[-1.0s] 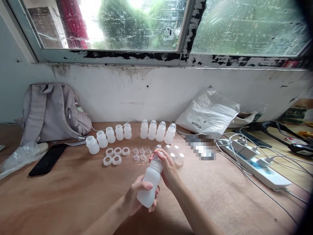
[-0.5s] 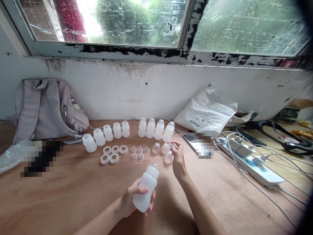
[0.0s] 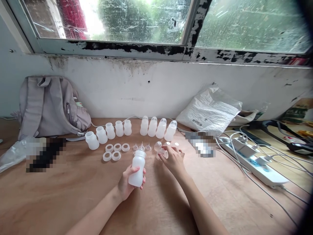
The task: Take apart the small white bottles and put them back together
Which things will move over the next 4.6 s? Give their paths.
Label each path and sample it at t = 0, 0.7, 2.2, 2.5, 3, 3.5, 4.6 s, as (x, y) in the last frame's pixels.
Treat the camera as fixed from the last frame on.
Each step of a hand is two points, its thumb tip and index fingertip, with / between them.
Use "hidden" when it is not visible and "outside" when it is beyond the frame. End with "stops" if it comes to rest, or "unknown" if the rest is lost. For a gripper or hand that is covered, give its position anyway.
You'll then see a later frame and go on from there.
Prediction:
small white bottle body: (137, 171) (138, 172) (141, 186) (137, 182) (141, 181) (141, 179) (138, 148)
white screw ring: (140, 155) (140, 155) (150, 166) (145, 160) (150, 164) (157, 154) (149, 163)
clear silicone nipple: (141, 149) (142, 149) (153, 161) (148, 154) (153, 159) (161, 150) (149, 158)
left hand: (139, 167)/(143, 166) (140, 168)/(143, 168) (144, 184)/(151, 183) (136, 179)/(149, 175) (143, 179)/(152, 174) (142, 167)/(149, 170) (140, 144)/(138, 130)
right hand: (160, 153)/(161, 149) (163, 147)/(170, 139) (148, 165)/(144, 164) (150, 157)/(146, 155) (155, 151)/(155, 156) (163, 147)/(161, 145) (151, 155)/(150, 156)

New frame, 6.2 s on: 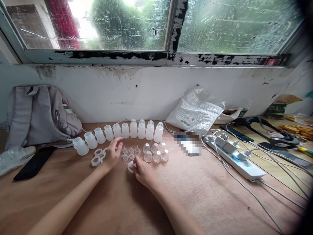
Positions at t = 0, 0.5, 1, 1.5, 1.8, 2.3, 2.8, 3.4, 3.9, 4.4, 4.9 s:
white screw ring: (132, 167) (123, 177) (122, 176) (116, 164) (115, 162) (114, 159) stops
clear silicone nipple: (133, 164) (124, 175) (124, 176) (136, 159) stops
left hand: (121, 144)/(124, 137) (122, 180)/(127, 169) (119, 177)/(125, 169) (114, 168)/(118, 164) (113, 169)/(117, 165) (113, 169)/(116, 161) (114, 170)/(117, 162) (114, 170)/(117, 162) (114, 170)/(117, 162) (113, 167)/(116, 160) (131, 129)/(131, 120)
right hand: (134, 167)/(133, 166) (121, 176)/(125, 178) (120, 178)/(128, 177) (137, 161)/(138, 156) (141, 161)/(139, 155) (141, 158)/(139, 152) (140, 156)/(138, 154) (140, 155)/(137, 154) (140, 155)/(138, 154) (140, 157)/(139, 150) (139, 159)/(138, 152)

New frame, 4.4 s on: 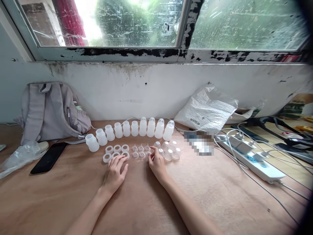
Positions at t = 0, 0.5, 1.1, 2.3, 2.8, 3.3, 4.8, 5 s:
small white bottle body: (143, 129) (143, 129) (143, 130) (151, 176) (154, 174) (150, 178) (150, 176) (148, 174)
clear dome cap: (143, 120) (143, 120) (142, 123) (157, 155) (159, 153) (180, 147) (180, 161) (180, 161)
left hand: (125, 164)/(128, 157) (141, 126)/(142, 118) (146, 129)/(145, 122) (160, 179)/(157, 173) (162, 179)/(159, 171) (159, 179)/(155, 171) (157, 179)/(153, 171) (154, 180)/(151, 169)
right hand: (151, 155)/(150, 148) (151, 156)/(149, 150) (153, 154)/(152, 147) (154, 151)/(161, 160) (158, 148)/(163, 158) (178, 143)/(177, 146) (161, 157)/(161, 159) (145, 159)/(152, 164)

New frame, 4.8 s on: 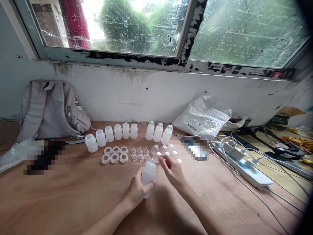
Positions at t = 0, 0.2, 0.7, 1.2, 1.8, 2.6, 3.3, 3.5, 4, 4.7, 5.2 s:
small white bottle body: (148, 179) (146, 177) (140, 185) (136, 179) (136, 183) (134, 184) (128, 159) (132, 161) (142, 133) stops
white screw ring: (151, 166) (151, 165) (149, 166) (146, 164) (147, 168) (146, 168) (142, 173) stops
clear silicone nipple: (152, 160) (153, 161) (152, 160) (149, 159) (150, 164) (150, 164) (143, 169) stops
left hand: (155, 182)/(151, 174) (152, 182)/(150, 172) (140, 179)/(153, 181) (135, 175)/(149, 176) (136, 183)/(149, 179) (139, 183)/(147, 178) (130, 160)/(130, 153) (136, 166)/(130, 150) (132, 163)/(129, 153) (138, 173)/(140, 166) (138, 173)/(139, 174)
right hand: (160, 160)/(159, 162) (144, 161)/(151, 167) (147, 164)/(146, 163) (155, 157)/(152, 158) (150, 166)/(147, 165) (152, 160)/(152, 163) (144, 168)/(145, 170) (143, 162)/(143, 155) (145, 130)/(145, 131) (144, 128)/(144, 127) (138, 149)/(139, 150)

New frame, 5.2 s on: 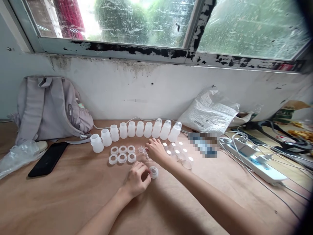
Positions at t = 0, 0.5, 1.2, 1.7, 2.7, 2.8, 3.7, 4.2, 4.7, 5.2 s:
white screw ring: (154, 172) (154, 173) (154, 173) (153, 173) (152, 176) (151, 175) (110, 172) stops
clear silicone nipple: (154, 170) (154, 171) (154, 171) (154, 171) (154, 175) (154, 174) (144, 166) (142, 166) (143, 165) (146, 166)
left hand: (150, 174)/(151, 175) (150, 179)/(152, 180) (150, 180)/(153, 182) (150, 178)/(147, 183) (156, 186)/(153, 175) (155, 183)/(151, 174) (113, 173)/(108, 168) (113, 173)/(106, 162) (135, 159)/(137, 156) (144, 166)/(142, 166)
right hand: (147, 148)/(148, 150) (144, 155)/(146, 156) (143, 154)/(144, 154) (149, 154)/(151, 158) (146, 181)/(155, 175) (147, 179)/(156, 174) (149, 168)/(147, 166) (143, 168)/(144, 163) (147, 166)/(146, 165) (148, 168)/(146, 168)

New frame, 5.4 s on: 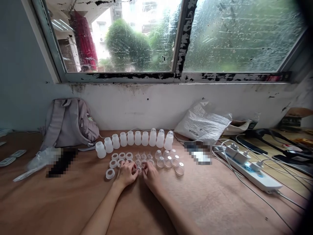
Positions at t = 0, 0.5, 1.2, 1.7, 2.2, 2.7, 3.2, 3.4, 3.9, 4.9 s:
small white bottle body: (153, 139) (153, 139) (145, 163) (152, 176) (151, 180) (149, 177) (149, 174) (149, 176) (150, 180) (139, 177)
clear dome cap: (154, 131) (154, 131) (159, 154) (164, 164) (178, 157) (178, 167) (174, 168) stops
white screw ring with nipple: hidden hidden (154, 156) (161, 167) (161, 172) (159, 167) (156, 164) (157, 165) (160, 169) (150, 161)
left hand: (138, 169)/(136, 170) (136, 167)/(136, 168) (144, 174)/(138, 161) (152, 185)/(152, 169) (149, 184)/(151, 169) (149, 182)/(148, 167) (149, 179)/(146, 164) (150, 182)/(148, 167) (153, 186)/(154, 175) (136, 168)/(146, 180)
right hand: (144, 168)/(141, 165) (152, 133)/(153, 128) (158, 154)/(158, 149) (163, 157)/(165, 165) (177, 150)/(175, 157) (172, 167)/(175, 163) (157, 163)/(158, 163) (152, 161)/(156, 166) (156, 162)/(159, 169) (156, 161)/(156, 162)

